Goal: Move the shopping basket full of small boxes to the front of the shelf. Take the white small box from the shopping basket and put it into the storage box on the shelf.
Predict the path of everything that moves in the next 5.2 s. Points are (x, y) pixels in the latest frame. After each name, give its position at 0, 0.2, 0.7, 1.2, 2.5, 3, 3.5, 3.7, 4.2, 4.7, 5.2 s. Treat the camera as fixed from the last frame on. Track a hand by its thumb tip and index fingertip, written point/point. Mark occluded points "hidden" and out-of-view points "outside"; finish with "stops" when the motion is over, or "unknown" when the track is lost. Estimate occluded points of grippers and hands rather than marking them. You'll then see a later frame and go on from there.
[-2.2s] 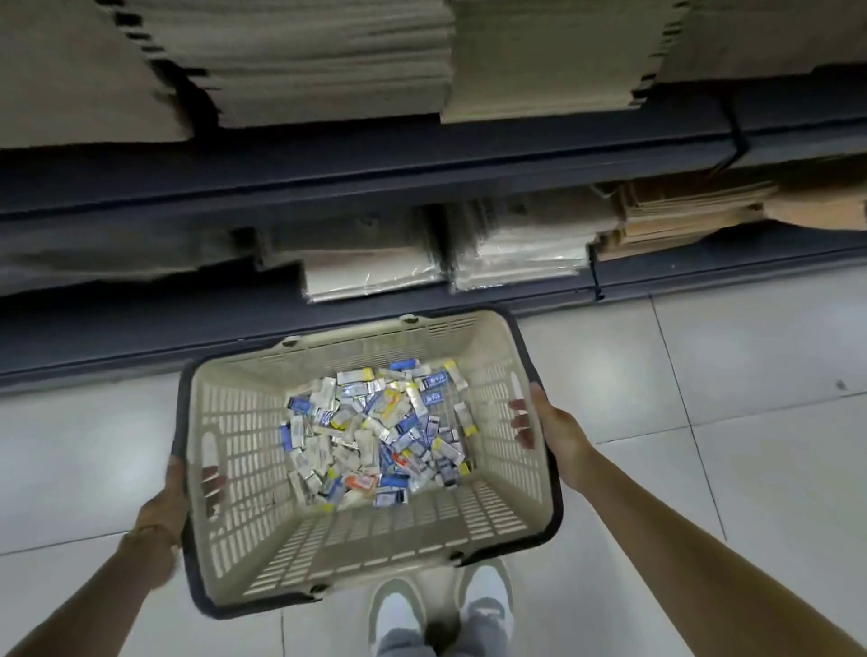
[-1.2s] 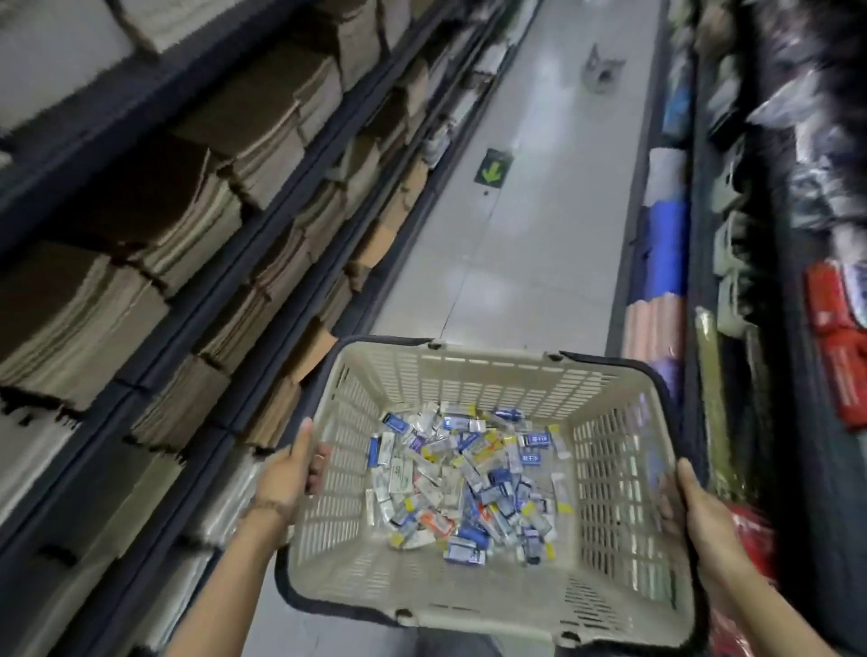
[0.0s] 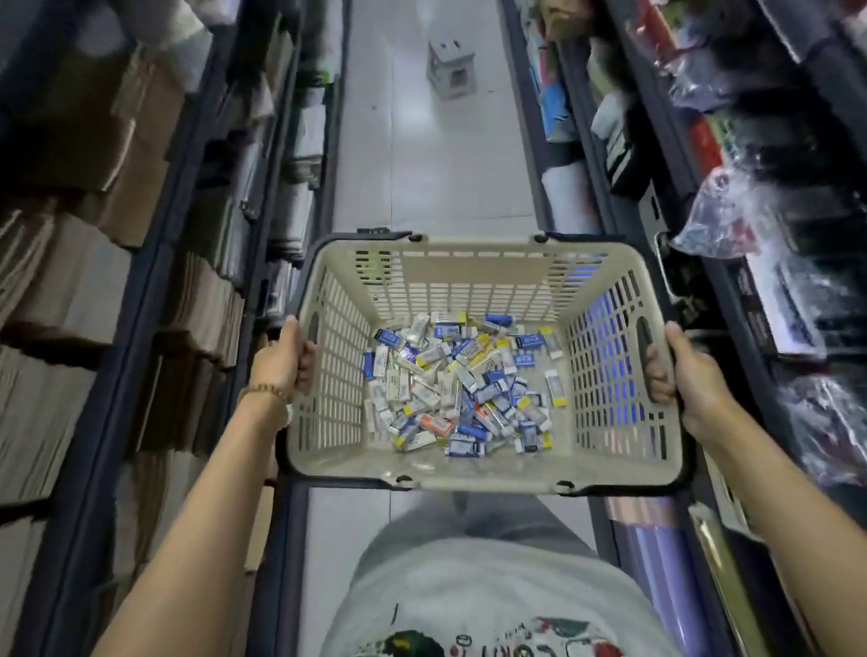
beige shopping basket: (485, 366) (473, 253) (441, 68) outside outside outside outside (375, 29) (367, 55) stops
left hand: (296, 313)/(318, 349) (299, 210)/(321, 240) (310, 5)/(323, 25) outside outside outside outside (357, 43)/(368, 41) (354, 69)/(364, 69) (349, 42)/(342, 56) (369, 86)/(372, 101)
right hand: (669, 320)/(650, 352) (633, 190)/(619, 217) (555, 4)/(543, 23) outside outside outside outside outside (354, 12)/(364, 20) (349, 19)/(339, 17) (372, 68)/(369, 75)

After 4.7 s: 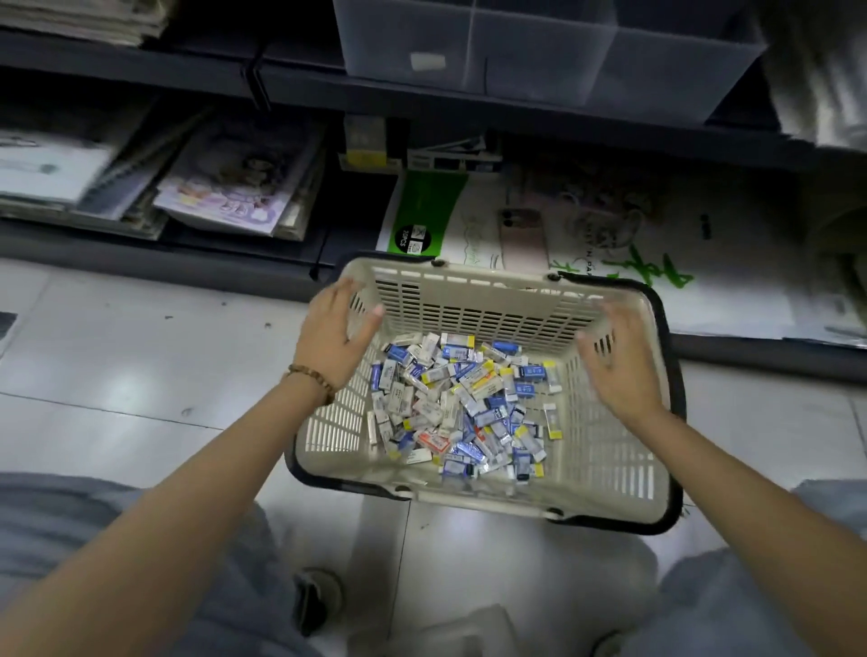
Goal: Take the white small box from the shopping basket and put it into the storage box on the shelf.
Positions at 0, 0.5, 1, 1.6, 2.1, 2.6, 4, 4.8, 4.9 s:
bunch of small white boxes: hidden hidden hidden (411, 367) (423, 346) (396, 372) (420, 358) (412, 376) (409, 372)
left hand: (379, 306)/(365, 285) (401, 392)/(379, 396) (412, 398)/(392, 406) (416, 374)/(419, 375) (433, 354)/(428, 356) (410, 385)/(408, 383) (418, 345)/(422, 348) (420, 358)/(424, 365) (427, 359)/(426, 364)
right hand: (581, 333)/(595, 301) (458, 408)/(465, 399) (437, 412)/(451, 396) (473, 358)/(476, 359) (440, 346)/(443, 345) (453, 411)/(465, 394) (440, 353)/(433, 354) (438, 382)/(436, 367) (434, 383)/(432, 369)

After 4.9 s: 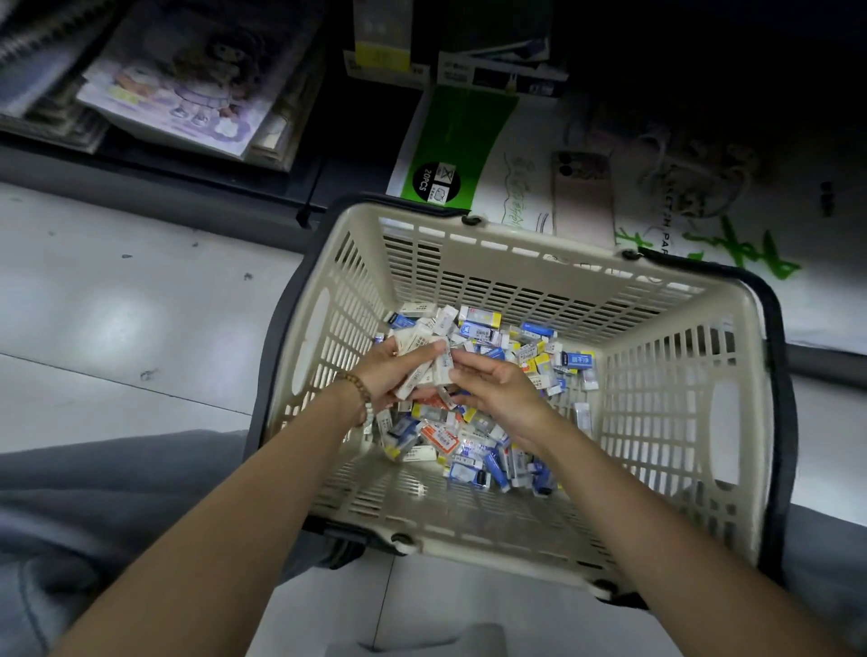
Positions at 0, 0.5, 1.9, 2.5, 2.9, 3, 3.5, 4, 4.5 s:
bunch of small white boxes: (420, 359) (388, 344) outside outside outside outside outside outside outside
small white box: hidden hidden (556, 48) outside outside outside outside outside hidden
left hand: (445, 347)/(442, 349) (418, 337)/(387, 334) outside unknown
right hand: (450, 377)/(449, 355) (452, 372)/(459, 350) outside unknown

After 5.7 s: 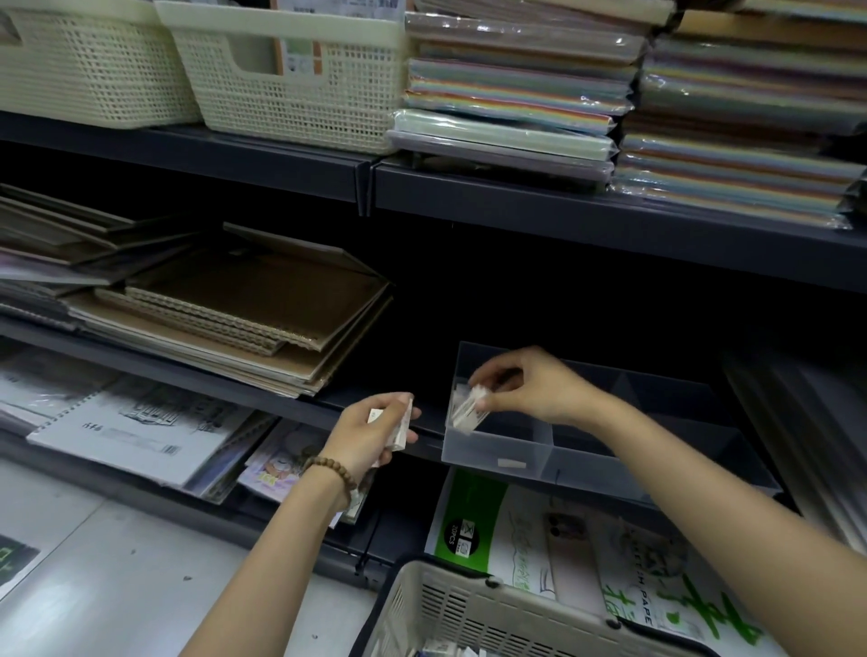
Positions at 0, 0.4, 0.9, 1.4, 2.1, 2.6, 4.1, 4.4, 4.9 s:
bunch of small white boxes: (394, 423) (402, 428) (412, 409) (424, 408) (440, 393) (452, 390) (462, 405) (456, 413) (462, 408)
left hand: (407, 395)/(416, 398) (415, 420)/(424, 406) (426, 387)/(428, 382) (424, 378)/(429, 397) (406, 379)/(406, 375) (452, 393)/(445, 381) (460, 437)/(451, 393) stops
right hand: (472, 404)/(466, 383) (459, 407)/(463, 394) (466, 364)/(454, 362) (459, 387)/(455, 377) (480, 375)/(467, 373) (478, 375)/(478, 372) (460, 399)/(461, 383) (465, 395)/(467, 404) (462, 412)/(474, 408)

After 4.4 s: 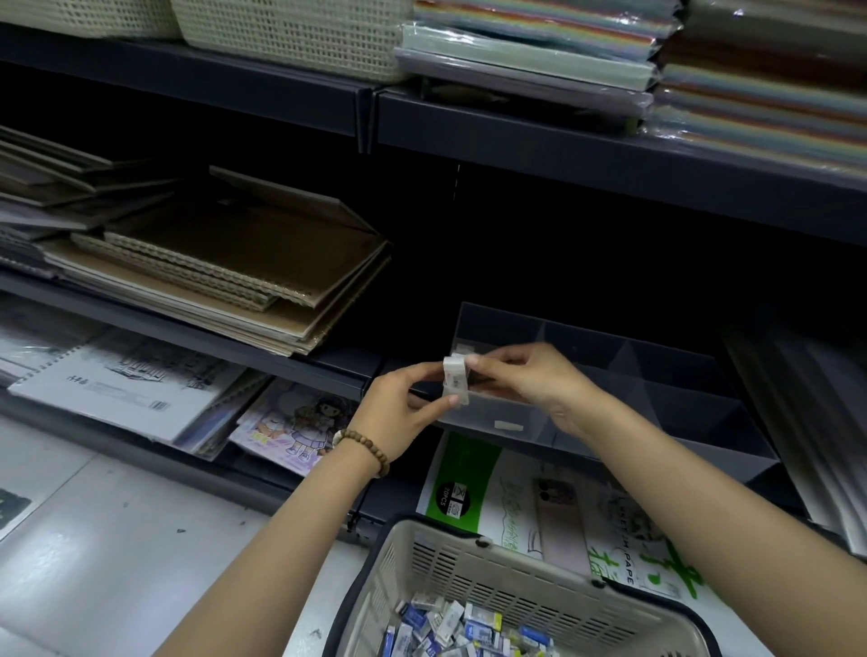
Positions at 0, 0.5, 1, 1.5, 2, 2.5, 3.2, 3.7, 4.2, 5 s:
bunch of small white boxes: hidden hidden hidden hidden hidden hidden hidden (403, 648) outside outside
left hand: (460, 397)/(452, 361) (459, 398)/(449, 357) (463, 400)/(449, 350) (464, 403)/(452, 355) (467, 517)/(459, 469) outside outside/(427, 656) (409, 656)/outside outside outside
right hand: (465, 357)/(466, 367) (461, 375)/(472, 373) (451, 379)/(468, 368) (459, 380)/(463, 389) (590, 482)/(581, 464) outside outside outside outside outside

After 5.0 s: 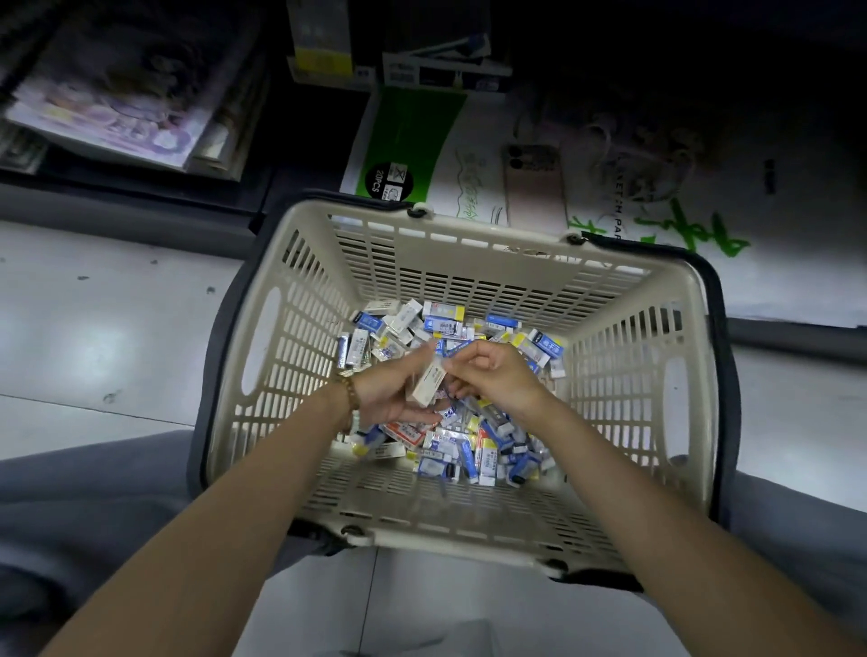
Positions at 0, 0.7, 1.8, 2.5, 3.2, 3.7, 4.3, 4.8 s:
bunch of small white boxes: (425, 382) (359, 353) (372, 344) (351, 337) (358, 334) (383, 237) outside outside
small white box: hidden hidden hidden hidden (412, 319) (438, 249) outside outside
left hand: (443, 347)/(448, 373) (386, 335)/(380, 351) (392, 332)/(395, 341) (375, 328)/(364, 342) (370, 324)/(373, 331) (422, 227)/(425, 243) outside outside
right hand: (442, 364)/(444, 366) (450, 364)/(454, 359) (416, 342)/(427, 331) (402, 335)/(406, 325) (409, 325)/(419, 310) (436, 233)/(442, 230) outside outside

